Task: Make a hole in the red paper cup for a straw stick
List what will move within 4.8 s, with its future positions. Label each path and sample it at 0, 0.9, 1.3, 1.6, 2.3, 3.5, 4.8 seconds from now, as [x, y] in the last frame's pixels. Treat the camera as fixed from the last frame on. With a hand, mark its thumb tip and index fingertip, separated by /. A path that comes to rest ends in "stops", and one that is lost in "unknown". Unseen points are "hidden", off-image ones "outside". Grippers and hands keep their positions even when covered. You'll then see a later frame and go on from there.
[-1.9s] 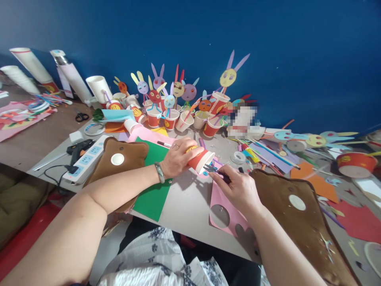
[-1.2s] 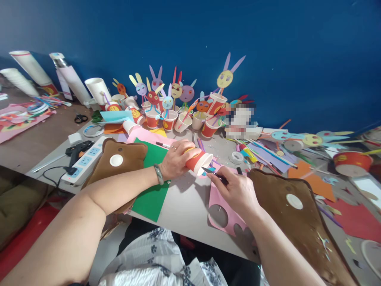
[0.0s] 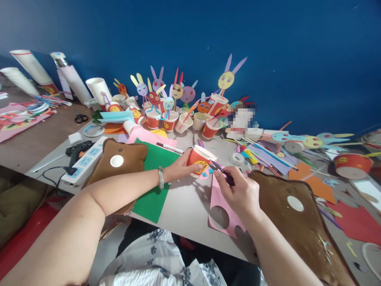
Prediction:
red paper cup: [200, 161] [198, 162] [199, 164] [200, 166] [203, 164] [204, 169] [203, 171]
left hand: [205, 166]/[200, 157] [205, 168]/[201, 157] [205, 168]/[203, 159] [205, 169]/[205, 160] [208, 174]/[204, 156] [212, 177]/[214, 161] [215, 184]/[216, 170]
right hand: [216, 172]/[221, 174] [217, 172]/[224, 181] [217, 172]/[225, 181] [217, 172]/[224, 181] [217, 172]/[225, 179] [215, 173]/[223, 183] [215, 175]/[220, 182]

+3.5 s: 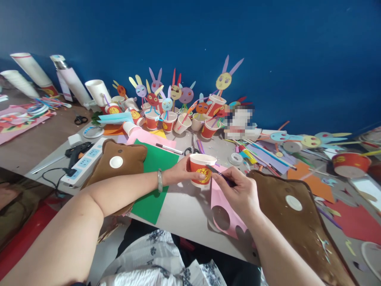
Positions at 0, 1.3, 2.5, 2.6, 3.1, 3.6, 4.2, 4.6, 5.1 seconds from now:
red paper cup: [202, 169] [201, 171] [201, 166] [200, 165] [199, 163] [205, 175] [208, 175] [209, 178] [208, 172]
small purple thread snips: [221, 176] [219, 177] [219, 186] [222, 177] [220, 173] [231, 167] [226, 163] [229, 161] [234, 160]
left hand: [210, 177]/[212, 161] [212, 183]/[214, 170] [209, 176]/[207, 161] [209, 173]/[207, 161] [207, 172]/[203, 157] [202, 186]/[214, 168] [207, 176]/[213, 168] [206, 176]/[211, 173] [204, 169]/[208, 161]
right hand: [214, 173]/[221, 182] [213, 175]/[218, 182] [210, 183]/[212, 168] [211, 178]/[217, 171] [215, 173]/[216, 175] [222, 167]/[216, 158] [216, 166]/[217, 167] [223, 159]/[222, 169] [225, 159]/[229, 173]

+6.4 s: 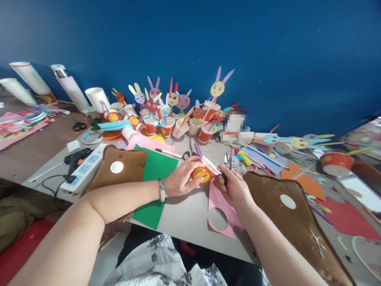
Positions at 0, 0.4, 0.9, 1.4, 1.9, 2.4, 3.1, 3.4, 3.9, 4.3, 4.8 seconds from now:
red paper cup: [204, 172] [207, 174] [210, 180] [210, 180] [210, 181] [207, 182] [203, 182] stops
left hand: [203, 181]/[207, 166] [205, 190]/[207, 167] [205, 193]/[208, 173] [204, 193]/[208, 173] [205, 193]/[207, 174] [204, 188]/[200, 174] [204, 185]/[196, 174] [204, 183]/[195, 174] [203, 178]/[192, 172] [203, 183]/[194, 170] [202, 181]/[194, 170]
right hand: [219, 163]/[222, 175] [220, 162]/[224, 176] [221, 161]/[220, 170] [221, 161]/[219, 168] [222, 161]/[220, 168] [218, 163]/[222, 175] [214, 166]/[219, 176] stops

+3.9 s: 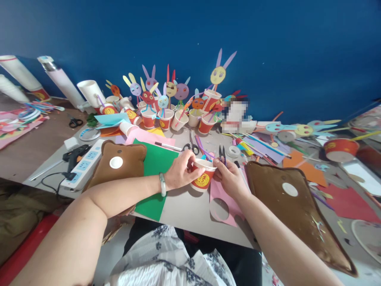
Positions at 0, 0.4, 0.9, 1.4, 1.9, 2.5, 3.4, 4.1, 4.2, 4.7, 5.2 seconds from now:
red paper cup: [202, 175] [204, 173] [203, 173] [203, 163] [201, 164] [203, 157] [200, 158] [201, 165] [201, 166] [201, 166] [197, 158]
small purple thread snips: [223, 156] [224, 155] [223, 156] [230, 155] [227, 159] [226, 158] [220, 164] stops
left hand: [204, 169]/[193, 164] [204, 175]/[195, 163] [203, 173]/[194, 162] [207, 175]/[199, 152] [199, 164]/[202, 157] [204, 171]/[200, 149] [206, 170]/[198, 148] [203, 170]/[202, 156] [204, 172]/[202, 156] [200, 175]/[203, 157] [203, 166]/[194, 151]
right hand: [213, 158]/[219, 169] [214, 157]/[221, 168] [214, 158]/[219, 168] [219, 156]/[220, 166] [217, 160]/[211, 158] [216, 164]/[217, 164] [211, 165]/[208, 166] [214, 162]/[214, 167] [214, 162]/[214, 166] [214, 161]/[213, 166] [214, 161]/[210, 162]

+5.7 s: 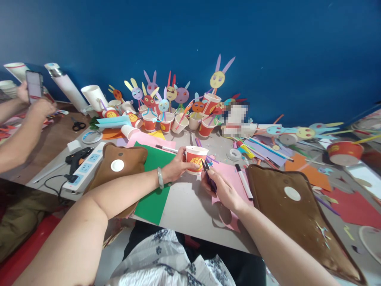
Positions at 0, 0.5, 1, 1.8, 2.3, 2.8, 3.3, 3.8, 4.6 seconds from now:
left hand: [202, 166]/[193, 152] [203, 168]/[193, 152] [199, 169]/[195, 153] [200, 167]/[194, 151] [199, 168]/[194, 151] [197, 167]/[193, 151] [197, 167]/[193, 151] [196, 167]/[192, 150] [193, 156]/[190, 145]

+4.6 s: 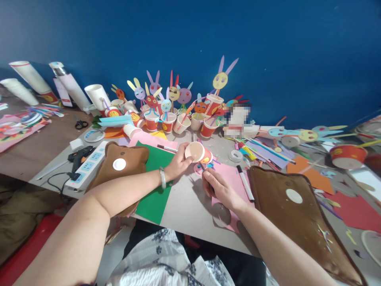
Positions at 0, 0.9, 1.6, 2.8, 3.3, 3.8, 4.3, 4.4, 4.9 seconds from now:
red paper cup: [198, 154] [194, 152] [196, 153] [198, 153] [198, 161] [197, 163] [196, 158] stops
left hand: [195, 157]/[192, 145] [187, 157]/[193, 141] [187, 151]/[196, 143] [198, 160]/[199, 162] [199, 159]/[198, 162] [199, 159]/[199, 162] [198, 163]/[200, 165] stops
right hand: [204, 171]/[207, 186] [205, 171]/[207, 187] [204, 168]/[206, 180] [207, 168]/[207, 181] [209, 168]/[208, 180] [209, 168]/[209, 178] stops

